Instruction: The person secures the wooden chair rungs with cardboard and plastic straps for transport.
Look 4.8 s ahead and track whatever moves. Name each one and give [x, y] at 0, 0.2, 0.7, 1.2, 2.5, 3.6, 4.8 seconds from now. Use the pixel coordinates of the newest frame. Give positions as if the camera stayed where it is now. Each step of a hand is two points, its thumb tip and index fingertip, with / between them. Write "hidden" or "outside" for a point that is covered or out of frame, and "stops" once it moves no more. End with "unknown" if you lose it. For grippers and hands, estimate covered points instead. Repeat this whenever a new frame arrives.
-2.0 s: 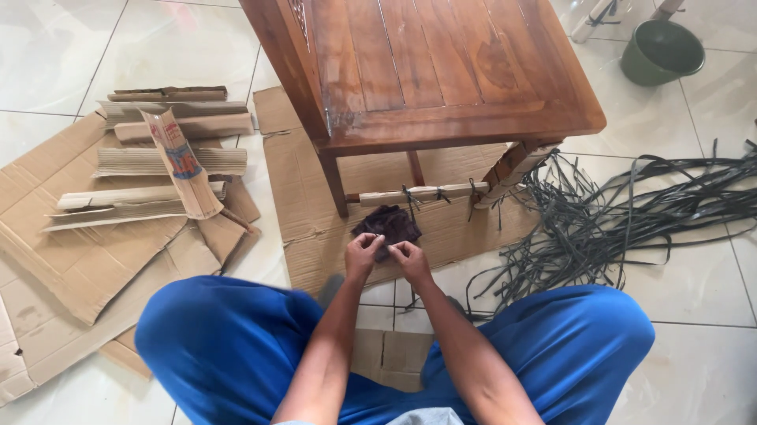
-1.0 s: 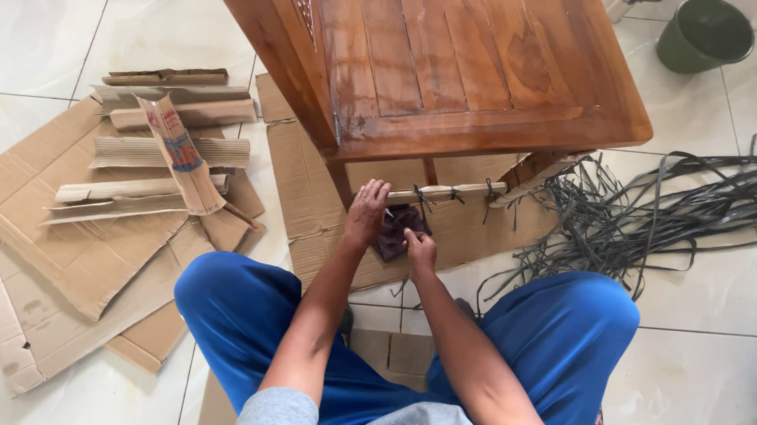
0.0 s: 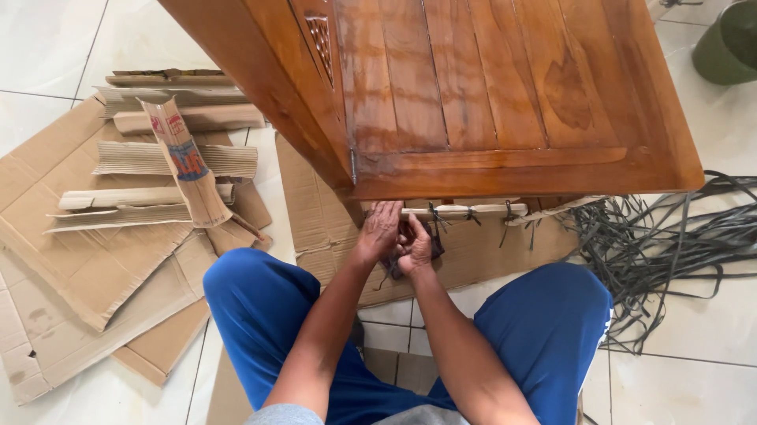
left hand: [400, 227]/[400, 200] [403, 221]/[398, 203] [404, 204]/[397, 199] [403, 201]/[398, 206] [403, 212]/[404, 208] [408, 211]/[406, 211] [408, 222]/[407, 213]
right hand: [411, 218]/[407, 222] [412, 213]/[402, 221] [405, 218]/[399, 231] [403, 222]/[404, 224] [428, 213]/[413, 216] [404, 230]/[405, 225] [404, 237]/[409, 236]

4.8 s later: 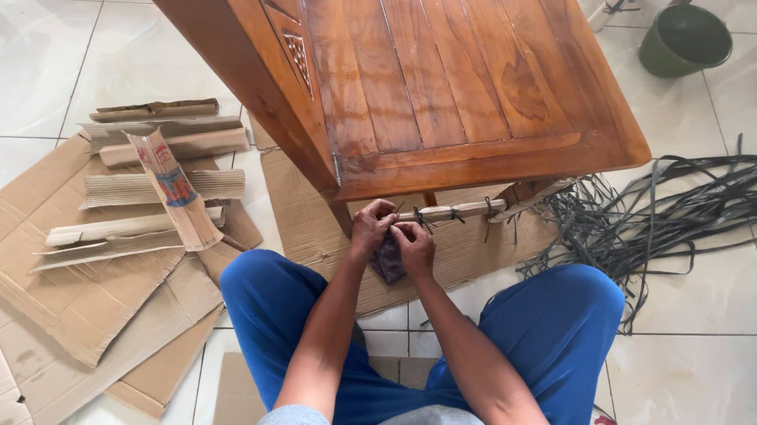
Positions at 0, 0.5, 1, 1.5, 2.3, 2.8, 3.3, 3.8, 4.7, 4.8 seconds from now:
left hand: [395, 214]/[394, 206] [394, 213]/[395, 208] [393, 216]/[394, 203] [393, 213]/[392, 200] [383, 196]/[387, 194] [397, 208]/[392, 208] [390, 201]/[386, 202] [383, 199]/[381, 196] [392, 208]/[389, 206] [391, 207]/[388, 206]
right hand: [393, 228]/[398, 227] [398, 220]/[398, 217] [403, 213]/[405, 211] [402, 213]/[404, 212] [401, 214]/[396, 214] [406, 210]/[400, 212] [397, 214]/[394, 211] [397, 225]/[398, 224] [398, 216]/[395, 212] [395, 217]/[390, 212]

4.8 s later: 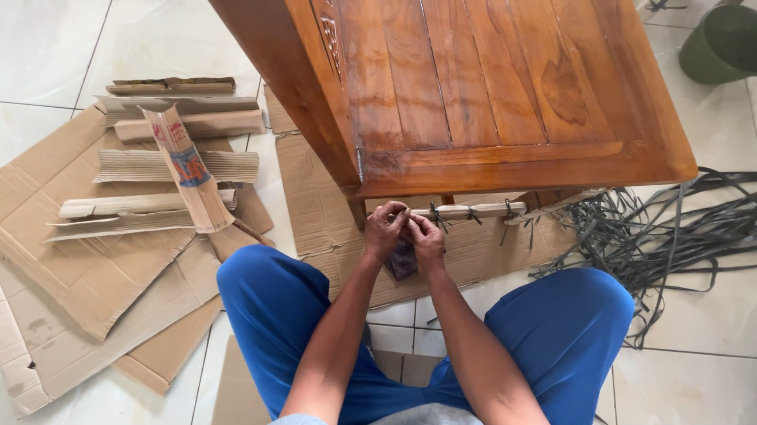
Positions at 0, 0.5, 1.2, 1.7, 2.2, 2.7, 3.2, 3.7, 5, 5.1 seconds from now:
right hand: [411, 219]/[406, 214] [410, 214]/[409, 213] [411, 211]/[417, 212] [410, 213]/[409, 208] [409, 213]/[408, 211] [410, 214]/[408, 212] [409, 214]/[407, 212] [409, 214]/[406, 213] [409, 228]/[412, 230] [408, 228]/[410, 232]

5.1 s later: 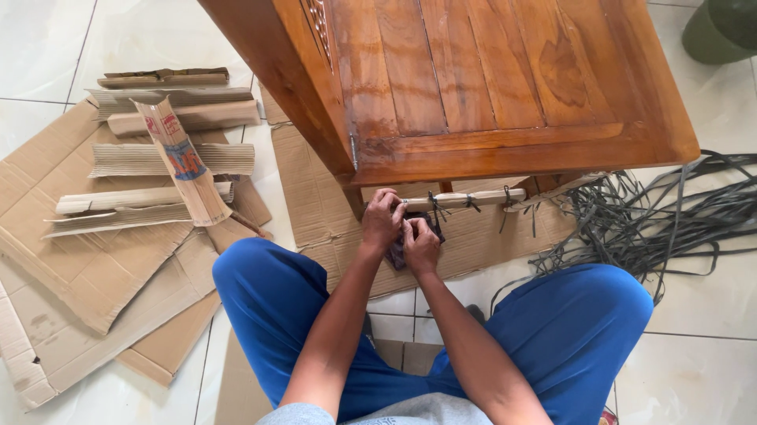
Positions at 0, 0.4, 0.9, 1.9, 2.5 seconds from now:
left hand: [405, 204]/[398, 204] [404, 201]/[402, 198] [402, 204]/[399, 203] [407, 223]/[402, 206] [445, 277]/[448, 271]
right hand: [405, 221]/[408, 225] [405, 221]/[408, 225] [404, 222]/[407, 225] [406, 252]/[410, 254] [428, 291]/[433, 292]

